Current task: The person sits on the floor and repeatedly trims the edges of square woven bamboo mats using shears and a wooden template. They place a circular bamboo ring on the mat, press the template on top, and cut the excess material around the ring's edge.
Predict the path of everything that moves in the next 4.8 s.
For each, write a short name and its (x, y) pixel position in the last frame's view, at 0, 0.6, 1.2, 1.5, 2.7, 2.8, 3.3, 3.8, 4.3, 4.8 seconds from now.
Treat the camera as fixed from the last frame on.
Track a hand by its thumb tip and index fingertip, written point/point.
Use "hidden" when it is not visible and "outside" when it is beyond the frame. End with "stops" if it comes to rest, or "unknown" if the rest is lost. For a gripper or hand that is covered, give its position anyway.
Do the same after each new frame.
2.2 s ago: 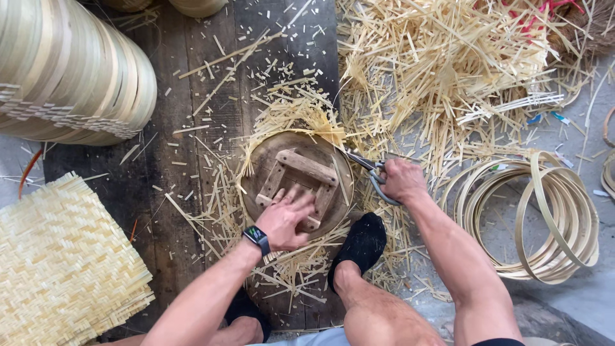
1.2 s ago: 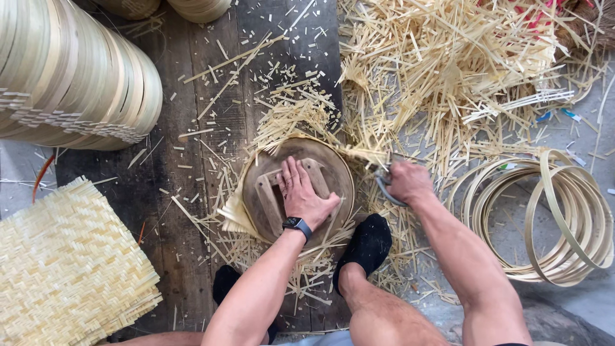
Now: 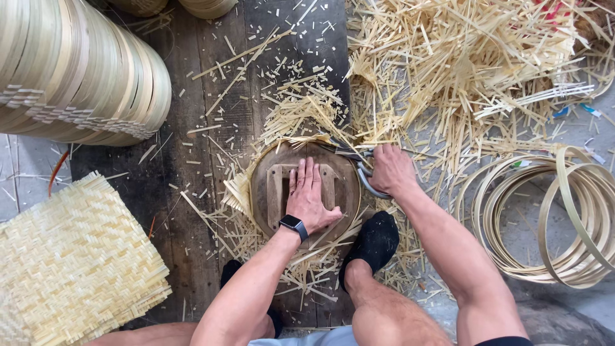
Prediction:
metal shears: (359, 161) (369, 164) (373, 168) (354, 159) (371, 165) (358, 163) (354, 155) (355, 156) (411, 140) (415, 150)
left hand: (338, 213)/(311, 164) (324, 222)/(314, 172) (336, 198)/(301, 171) (336, 204)/(305, 170) (311, 234)/(321, 188) (310, 234)/(321, 189) (297, 232)/(322, 198) (292, 230)/(322, 209) (310, 192)/(313, 193) (319, 158)/(317, 147)
right hand: (376, 169)/(383, 157) (378, 168)/(389, 164) (374, 175)/(389, 167) (366, 166)/(380, 157) (381, 168)/(390, 154) (375, 167)/(381, 148) (362, 164)/(382, 150) (370, 169)/(383, 152) (404, 162)/(431, 155) (351, 193)/(355, 192)

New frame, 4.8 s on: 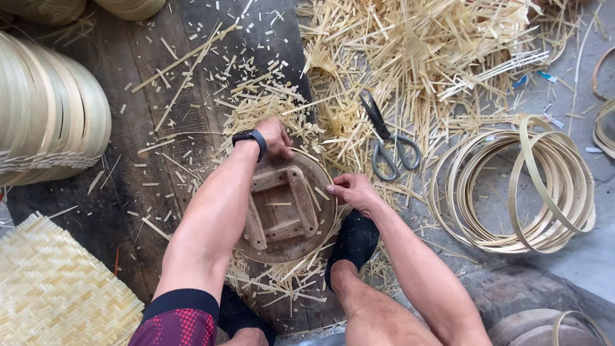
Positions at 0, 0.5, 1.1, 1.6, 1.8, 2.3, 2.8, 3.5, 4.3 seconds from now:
round wooden template: (282, 206) (283, 203) (280, 200) (278, 198) (279, 200) (278, 199) (278, 170) (277, 171) (299, 176)
round woven bamboo tray: (282, 206) (283, 203) (280, 200) (278, 198) (278, 200) (277, 199) (278, 171) (276, 172) (292, 165)
left hand: (291, 156)/(288, 144) (292, 154)/(287, 143) (287, 143)/(287, 142) (228, 172)/(224, 172) (227, 190)/(223, 187) (228, 218)/(231, 225) (267, 222)/(267, 223) (255, 216)/(254, 221) (275, 208)/(248, 197)
right hand: (329, 187)/(333, 185) (328, 184)/(332, 184) (329, 192)/(334, 191) (331, 199)/(334, 194) (332, 201)/(334, 196) (331, 198)/(334, 192) (333, 185)/(336, 179) (338, 189)/(341, 192) (324, 170)/(312, 158)

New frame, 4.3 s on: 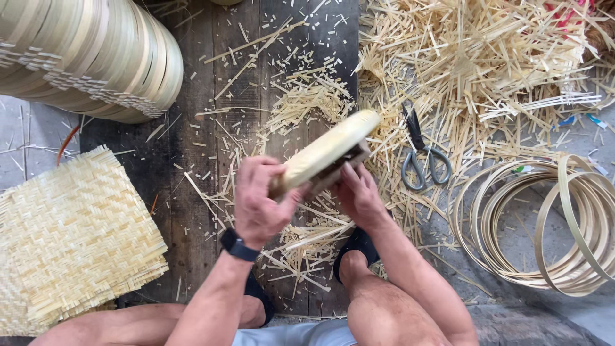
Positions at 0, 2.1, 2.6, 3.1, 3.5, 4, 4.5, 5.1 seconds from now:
round wooden template: (329, 163) (301, 158) stops
round woven bamboo tray: (327, 149) outside hidden hidden hidden hidden hidden hidden
square woven bamboo mat: (77, 231) (77, 231) (77, 231) (77, 231) (77, 231) (52, 240) (102, 224) (309, 165)
left hand: (303, 185)/(281, 170) (105, 11)/(108, 19) outside outside (146, 189)/(80, 165) (115, 220)/(116, 219) (137, 260)/(145, 224) (257, 171)/(228, 153)
right hand: (352, 165)/(342, 154) (370, 195)/(370, 196) (371, 196)/(371, 197) (372, 193)/(373, 194) (369, 188)/(369, 189) (374, 185)/(373, 184) (365, 181)/(363, 179) (363, 175)/(367, 169)

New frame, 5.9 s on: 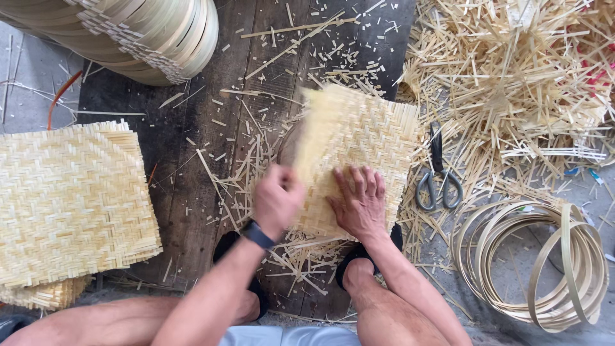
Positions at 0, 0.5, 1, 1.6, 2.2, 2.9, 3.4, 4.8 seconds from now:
bamboo ring: (575, 264) (575, 264) (575, 264) outside outside (382, 275) (372, 296) outside
left hand: (295, 177)/(292, 176) (285, 162)/(276, 162) (289, 156)/(280, 149) (298, 138)/(271, 111) (273, 94)/(296, 40) (283, 121)/(288, 143) (295, 137)/(294, 158) (327, 173)/(333, 215)
right hand: (329, 199)/(338, 170) (331, 199)/(340, 170) (419, 195)/(440, 181) outside (554, 304)/(537, 289) (520, 155)/(495, 186) (496, 157)/(496, 194) (343, 203)/(371, 208)

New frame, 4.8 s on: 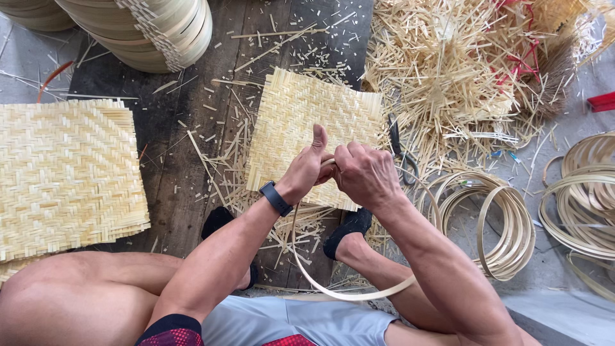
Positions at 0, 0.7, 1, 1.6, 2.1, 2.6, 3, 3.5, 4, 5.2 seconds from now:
bamboo ring: (365, 229) (346, 163) (339, 170) (345, 187) (340, 169) (323, 140) (316, 148) stops
left hand: (316, 128)/(319, 172) (265, 101)/(281, 117) (301, 102)/(294, 121) (300, 119)/(298, 131) (282, 105)/(286, 127) (254, 116)/(263, 134) (267, 139)/(264, 130) (264, 154)/(259, 146) (265, 152)/(259, 143) (263, 156)/(256, 152)
right hand: (326, 163)/(349, 164) (433, 128)/(410, 139) (411, 130)/(405, 156) (409, 139)/(396, 163) (411, 138)/(399, 159) (393, 141)/(384, 146) (371, 162)/(375, 158) (367, 165)/(374, 150) (363, 165)/(369, 158) (358, 167)/(367, 160)

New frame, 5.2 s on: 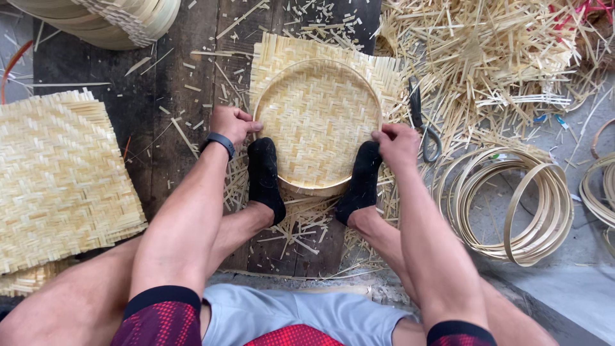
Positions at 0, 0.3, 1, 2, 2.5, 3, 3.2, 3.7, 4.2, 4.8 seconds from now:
square woven bamboo mat: (322, 117) (326, 114) (328, 110) (323, 117) (311, 123) (318, 126) (318, 122) (322, 118) (317, 121) (334, 112)
left hand: (262, 123)/(253, 118) (326, 68)/(321, 57) (327, 57)/(323, 66) (322, 63)/(300, 51) (257, 104)/(254, 113) (262, 104)/(259, 112) (262, 99)/(258, 109) (265, 113)/(250, 112) (253, 107)/(248, 112) (233, 74)/(246, 83)
right hand: (374, 134)/(385, 124) (284, 184)/(294, 146) (341, 67)/(340, 67) (353, 42)/(345, 45) (270, 78)/(308, 86) (287, 89)/(307, 60) (277, 183)/(277, 150) (304, 160)/(308, 138) (405, 137)/(407, 134) (427, 114)/(397, 109)

